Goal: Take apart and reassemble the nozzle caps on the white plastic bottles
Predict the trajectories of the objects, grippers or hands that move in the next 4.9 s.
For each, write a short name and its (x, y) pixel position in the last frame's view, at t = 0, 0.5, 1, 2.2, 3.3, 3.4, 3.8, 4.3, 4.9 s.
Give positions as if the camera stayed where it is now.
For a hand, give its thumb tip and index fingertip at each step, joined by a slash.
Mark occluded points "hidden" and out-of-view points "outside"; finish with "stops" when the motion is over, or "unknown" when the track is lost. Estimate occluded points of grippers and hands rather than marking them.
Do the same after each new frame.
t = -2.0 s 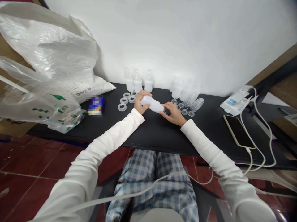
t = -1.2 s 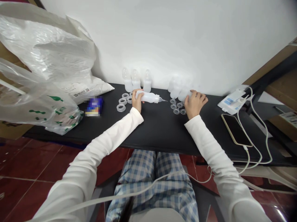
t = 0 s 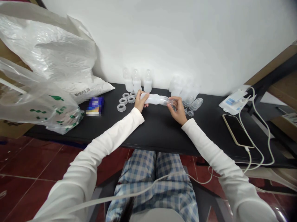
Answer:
white plastic bottle: (151, 99) (153, 103) (154, 102) (153, 92) (147, 84) stops
clear dome cap: (169, 101) (168, 104) (167, 103) (154, 83) (146, 75) stops
translucent screw ring: hidden (140, 95) (140, 95) (140, 95) hidden hidden hidden (159, 100) (158, 96)
left hand: (149, 92)/(145, 96) (150, 92)/(146, 99) (152, 94)/(146, 99) (154, 97)/(150, 93) (150, 94)/(144, 91) (149, 97)/(144, 92) (158, 104)/(157, 100) (161, 103)/(158, 99) (155, 93)/(156, 97)
right hand: (167, 105)/(170, 99) (165, 109)/(165, 104) (167, 105)/(167, 100) (173, 102)/(170, 101) (167, 108)/(167, 107) (167, 108)/(167, 106) (171, 108)/(167, 105) (169, 108)/(161, 104) (172, 105)/(168, 105)

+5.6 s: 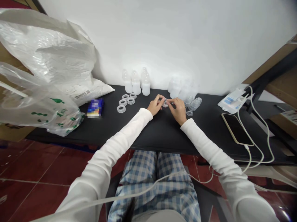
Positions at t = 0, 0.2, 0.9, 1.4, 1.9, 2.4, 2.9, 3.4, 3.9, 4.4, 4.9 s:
left hand: (164, 99)/(164, 100) (167, 101)/(166, 101) (167, 103)/(166, 100) (166, 103)/(165, 100) (169, 101)/(166, 101) (166, 103)/(165, 102) stops

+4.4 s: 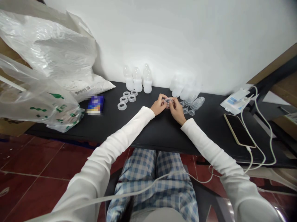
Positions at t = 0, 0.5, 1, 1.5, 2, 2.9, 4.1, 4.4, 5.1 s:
translucent screw ring: (168, 101) (168, 101) (166, 99) (170, 99) (184, 96) (171, 97) (167, 104) (165, 104) (167, 101)
clear silicone nozzle: (168, 102) (168, 102) (168, 99) (172, 99) (186, 97) (175, 98) (171, 104) (169, 105) (171, 102)
white plastic bottle: (177, 89) (177, 89) (177, 89) (177, 89) (176, 88) (157, 97) (159, 101) (158, 102) (159, 98)
left hand: (170, 103)/(167, 99) (168, 103)/(167, 99) (166, 99)/(165, 98) (166, 100)/(166, 95) (176, 92)/(173, 89) (160, 102)/(158, 91) (161, 107)/(163, 96) (160, 109)/(162, 97) (158, 101)/(161, 95)
right hand: (169, 100)/(168, 101) (168, 100)/(168, 101) (165, 104)/(169, 96) (170, 100)/(173, 98) (183, 96)/(186, 93) (175, 99)/(175, 94) (171, 102)/(171, 94) (164, 108)/(167, 102) (171, 101)/(172, 103)

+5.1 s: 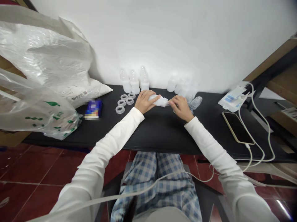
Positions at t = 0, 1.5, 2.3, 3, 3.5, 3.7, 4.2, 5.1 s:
translucent screw ring: (165, 102) (162, 103) (155, 88) (156, 82) (154, 78) stops
white plastic bottle: (157, 100) (153, 103) (154, 95) (156, 88) (153, 85) stops
clear dome cap: hidden (167, 103) (155, 85) (157, 77) (154, 73) stops
translucent screw ring: (120, 109) (120, 109) (120, 109) (120, 109) (120, 109) (120, 109) (133, 105) (155, 97)
clear silicone nozzle: hidden hidden (172, 100) (172, 100) (170, 97) (168, 96) (166, 96) (163, 98)
left hand: (156, 102)/(159, 96) (159, 109)/(159, 99) (158, 97)/(152, 91) (158, 92)/(152, 92) (154, 91)/(149, 92) (153, 94)/(150, 92) (133, 107)/(131, 100) (152, 93)/(155, 97)
right hand: (169, 102)/(170, 103) (166, 106)/(165, 100) (172, 100)/(171, 98) (162, 107)/(167, 101) (161, 104)/(163, 101) (162, 103)/(162, 101) (169, 104)/(163, 99) (166, 97)/(166, 96)

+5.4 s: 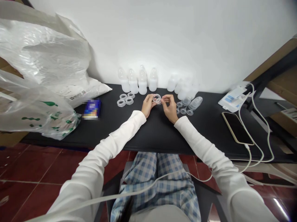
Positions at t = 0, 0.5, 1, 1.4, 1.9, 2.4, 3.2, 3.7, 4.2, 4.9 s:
left hand: (153, 94)/(156, 96) (163, 99)/(162, 97) (160, 100)/(159, 100) (160, 101)/(159, 100) (159, 102)/(158, 102) (159, 102)/(157, 100) (160, 101)/(156, 104) (161, 99)/(157, 105) (160, 101)/(157, 106) (160, 101)/(156, 106)
right hand: (162, 99)/(163, 98) (164, 97)/(166, 96) (160, 100)/(160, 102) (160, 101)/(160, 102) (159, 102)/(158, 103) (159, 101)/(159, 101) (159, 100)/(162, 99) (161, 100)/(161, 100) stops

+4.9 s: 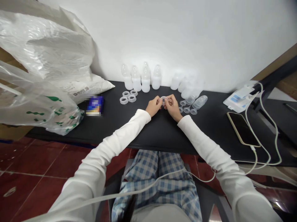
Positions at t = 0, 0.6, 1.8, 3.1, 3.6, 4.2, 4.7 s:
translucent screw ring: (163, 99) (164, 99) (164, 99) (180, 93) (179, 93) (167, 93) (163, 99)
clear silicone nozzle: (164, 101) (164, 101) (164, 101) (184, 94) (182, 94) (171, 94) (167, 100)
white plastic bottle: (175, 81) (175, 81) (175, 81) (174, 82) (170, 93) (154, 95) (151, 99)
left hand: (163, 100)/(159, 104) (162, 100)/(160, 102) (164, 99)/(158, 103) (177, 88)/(170, 82) (173, 100)/(167, 93) (157, 99)/(148, 89) (146, 90)/(147, 96)
right hand: (164, 98)/(165, 100) (163, 98)/(165, 98) (164, 98)/(167, 100) (184, 89)/(187, 93) (180, 90)/(182, 92) (169, 97)/(170, 95) (166, 102)/(164, 100)

